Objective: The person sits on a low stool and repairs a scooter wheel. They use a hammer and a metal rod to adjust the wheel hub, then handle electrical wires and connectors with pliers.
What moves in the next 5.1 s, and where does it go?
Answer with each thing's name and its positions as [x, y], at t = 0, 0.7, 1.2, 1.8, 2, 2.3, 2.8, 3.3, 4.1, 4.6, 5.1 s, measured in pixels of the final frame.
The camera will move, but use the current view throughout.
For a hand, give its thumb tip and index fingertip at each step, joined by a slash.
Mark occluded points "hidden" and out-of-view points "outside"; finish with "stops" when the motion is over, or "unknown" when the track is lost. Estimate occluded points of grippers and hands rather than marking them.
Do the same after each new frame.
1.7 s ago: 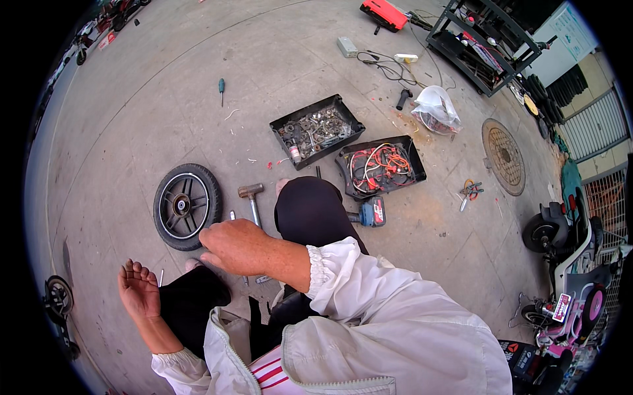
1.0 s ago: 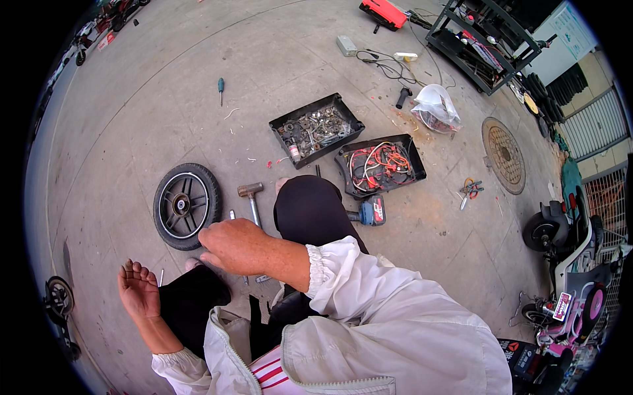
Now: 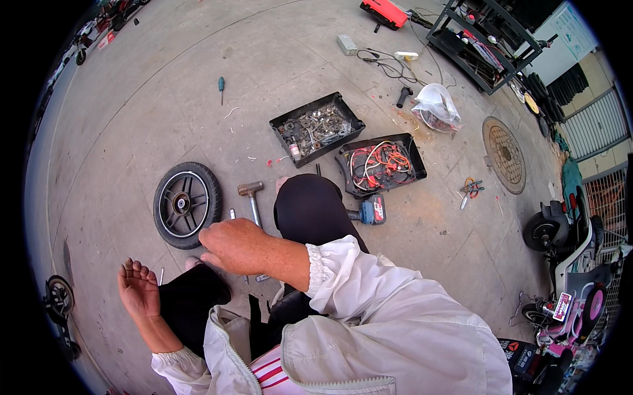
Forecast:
red plastic connector block with blue-tipped wire: hidden hidden hidden hidden [379, 172] [395, 168] [315, 114] [155, 192] [140, 190] [141, 195] [122, 218]
left hand: [122, 265]/[129, 260] [121, 268]/[127, 264] [122, 261]/[129, 259] [128, 251]/[137, 249] [131, 246]/[140, 245] [135, 238]/[144, 239] [138, 197]/[146, 195] [139, 194]/[154, 181] [134, 195]/[147, 198] [137, 200]/[152, 208] [108, 220]/[130, 202]

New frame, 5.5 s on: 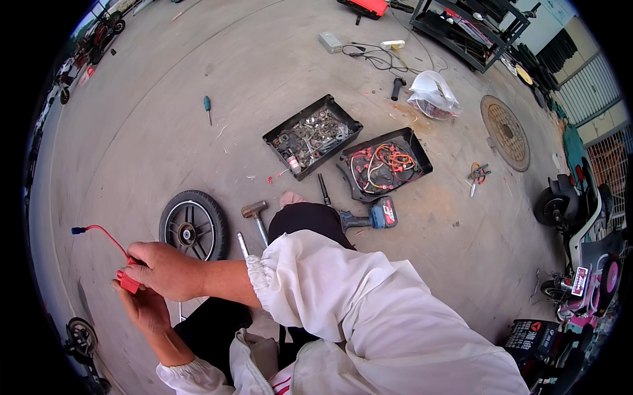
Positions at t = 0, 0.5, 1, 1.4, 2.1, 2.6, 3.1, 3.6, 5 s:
red plastic connector block with blue-tipped wire: [129, 279] [140, 297] [141, 301] [145, 304] [142, 304] [147, 308] [146, 306] [143, 307] [351, 165]
left hand: [111, 284]/[126, 270] [104, 282]/[128, 296] [104, 283]/[127, 296] [103, 284]/[126, 297] [102, 286]/[127, 295] [103, 287]/[128, 295] [103, 289]/[127, 295] [99, 291]/[125, 293] [104, 306]/[116, 306]
right hand: [132, 272]/[139, 270] [147, 289]/[155, 290] [147, 290]/[156, 289] [149, 294]/[156, 290] [148, 296]/[154, 293] [150, 298]/[156, 294] [149, 297]/[154, 293] [151, 300]/[157, 295] [354, 163]/[351, 162]

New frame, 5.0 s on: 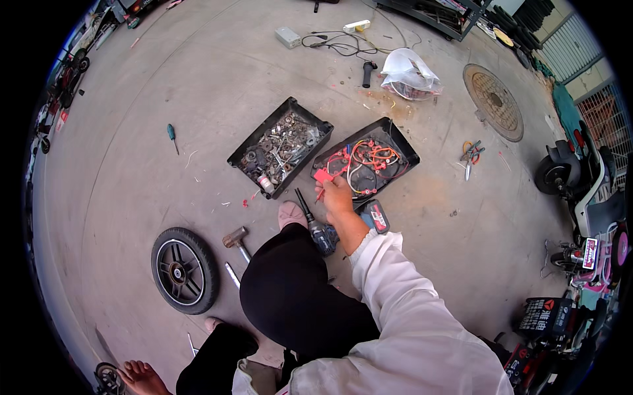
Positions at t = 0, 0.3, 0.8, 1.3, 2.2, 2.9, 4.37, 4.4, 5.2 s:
short red wire with capped ring terminals: hidden hidden [379, 171] [412, 123] [117, 284] [145, 349] [113, 339] [113, 338] [107, 359]
left hand: [120, 367]/[129, 365] [119, 356]/[128, 355] [118, 342]/[129, 345] [118, 345]/[131, 347] [111, 334]/[118, 317] [105, 305]/[117, 315] [122, 315]/[117, 312] [123, 315]/[119, 312] [120, 333]/[109, 339]
right hand: [325, 176]/[323, 175] [376, 168]/[375, 167] [375, 176]/[378, 174] [425, 118]/[422, 115] [100, 245]/[103, 246] [108, 292]/[110, 297] [117, 303]/[115, 296] [119, 304]/[116, 297] [125, 343]/[114, 348]

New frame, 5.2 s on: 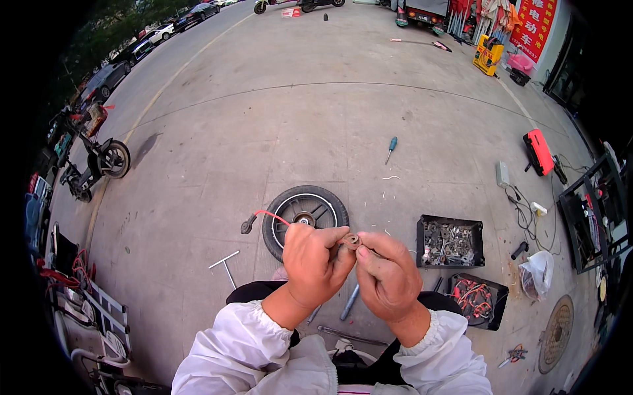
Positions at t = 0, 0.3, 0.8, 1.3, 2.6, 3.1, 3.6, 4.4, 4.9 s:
short red wire with capped ring terminals: [282, 221] [296, 222] [337, 225] [309, 223] [318, 189] [328, 183] [357, 183] [344, 183] [321, 180]
left hand: [353, 239]/[345, 231] [350, 235]/[349, 220] [333, 207]/[343, 205] [286, 185]/[296, 185] [335, 219]/[344, 216] [349, 230]/[352, 223] [357, 237]/[358, 230] [354, 235]/[355, 233] [334, 221]/[341, 220]
right hand: [357, 253]/[364, 249] [360, 250]/[368, 246] [364, 225]/[356, 221] [352, 245]/[332, 256] [357, 239]/[354, 215] [363, 233]/[363, 215] [371, 233]/[369, 218] [361, 235]/[359, 224] [367, 227]/[355, 219]

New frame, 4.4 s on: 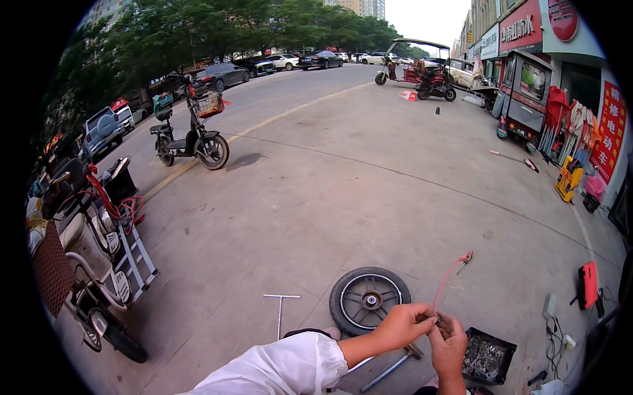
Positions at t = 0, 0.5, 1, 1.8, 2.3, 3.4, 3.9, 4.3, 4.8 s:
short red wire with capped ring terminals: [442, 282] [429, 275] [431, 274] [424, 279] [399, 300] [416, 364] [400, 378] [445, 393] [398, 333]
left hand: [435, 322]/[434, 322] [428, 308]/[431, 308] [426, 301]/[430, 300] [427, 301]/[428, 301] [396, 267]/[400, 269] [435, 332]/[434, 337] [425, 346]/[423, 348] [487, 358]/[488, 364] [430, 295]/[418, 309]
right hand: [437, 325]/[438, 316] [446, 320]/[438, 311] [451, 318]/[440, 311] [420, 327]/[417, 329] [398, 343]/[404, 345] outside unknown

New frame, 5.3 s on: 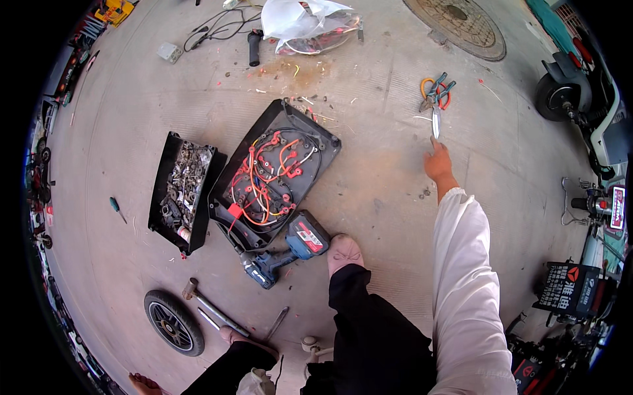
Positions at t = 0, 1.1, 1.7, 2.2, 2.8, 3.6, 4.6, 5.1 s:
short red wire with capped ring terminals: hidden hidden outside outside outside outside [133, 390] [126, 389]
orange-handled scissors: [435, 105] [430, 96] [376, 217] [406, 231] hidden outside outside outside
left hand: [128, 372]/[136, 376] [143, 378]/[153, 385] [145, 377]/[153, 378] [147, 390]/[148, 386] outside/[122, 394] [127, 390]/[129, 384] outside/[142, 393] [128, 394]/[132, 388]
right hand: [424, 151]/[432, 135] [425, 117]/[424, 120] [393, 223]/[389, 208] [422, 234]/[418, 225] outside outside/[156, 384] [166, 390]/[173, 379] outside/[178, 392]

